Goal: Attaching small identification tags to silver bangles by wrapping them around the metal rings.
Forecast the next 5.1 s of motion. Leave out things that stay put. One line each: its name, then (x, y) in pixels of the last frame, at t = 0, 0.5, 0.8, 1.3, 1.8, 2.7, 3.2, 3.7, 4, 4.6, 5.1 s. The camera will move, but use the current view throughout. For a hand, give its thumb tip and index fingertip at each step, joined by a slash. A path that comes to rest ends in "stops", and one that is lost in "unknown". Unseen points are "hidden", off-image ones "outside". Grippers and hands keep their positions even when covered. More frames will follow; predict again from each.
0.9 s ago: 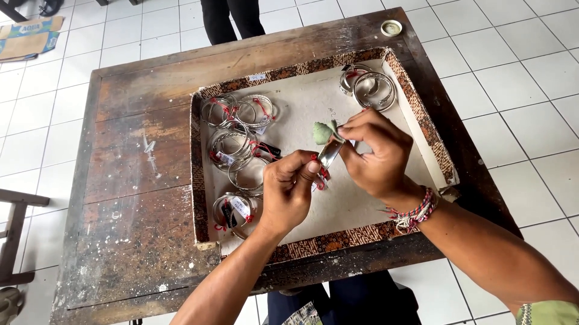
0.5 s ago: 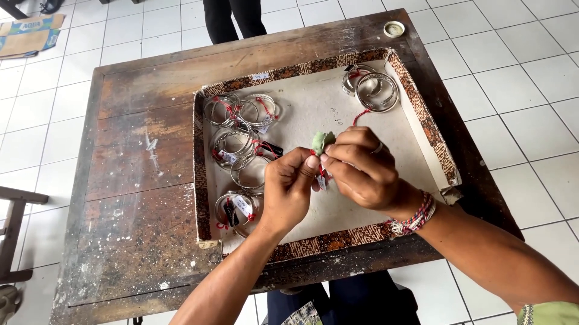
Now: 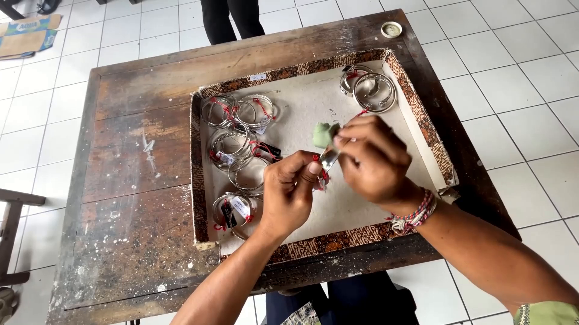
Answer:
wide silver bangle with red string and tag: (329, 156) (329, 155) (330, 150) (322, 146) (320, 149) (320, 145) (318, 144) (315, 164) (323, 148) (314, 167) (326, 148)
small green polishing cloth: (323, 135) (323, 136) (321, 136) (322, 133) (320, 133) (318, 130) (317, 132) (313, 142) (317, 132) (317, 141) (318, 136)
left hand: (319, 159)/(324, 177) (319, 161)/(323, 179) (320, 162)/(323, 179) (312, 157)/(316, 175) (307, 154)/(314, 172) (309, 152)/(315, 171) (306, 150)/(312, 169) (310, 153)/(314, 173) (310, 158)/(314, 177) (310, 152)/(315, 174) (318, 157)/(321, 172)
right hand: (334, 136)/(333, 147) (334, 129)/(338, 136) (324, 137)/(330, 133) (320, 140)/(328, 133) (328, 136)/(331, 133) (317, 138)/(325, 134) (321, 137)/(321, 139) (315, 144)/(313, 154) (322, 134)/(327, 138) (318, 143)/(315, 153) (325, 132)/(328, 135)

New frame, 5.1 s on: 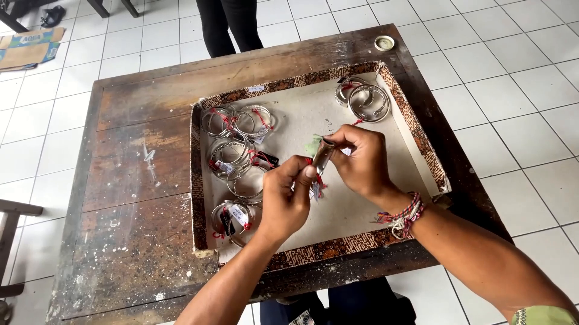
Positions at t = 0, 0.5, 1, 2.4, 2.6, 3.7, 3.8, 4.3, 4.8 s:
wide silver bangle with red string and tag: (322, 157) (309, 171) (318, 154) (316, 173) (322, 158) (332, 169) (333, 168) (327, 167) (316, 157)
small green polishing cloth: (315, 145) (302, 150) (314, 140) (311, 147) (316, 142) (322, 145) (321, 145) (320, 145) (315, 141)
left hand: (315, 166)/(318, 181) (298, 155)/(305, 172) (308, 162)/(311, 177) (307, 161)/(312, 180) (310, 167)/(315, 181) (322, 180)/(327, 191) (322, 179)/(328, 191) (318, 171)/(325, 187) (303, 163)/(312, 181)
right hand: (322, 142)/(324, 145) (311, 150)/(308, 155) (323, 141)/(324, 140) (319, 146)/(318, 155) (321, 144)/(324, 147) (330, 143)/(329, 149) (326, 144)/(325, 149) (331, 142)/(323, 146) (316, 145)/(323, 144)

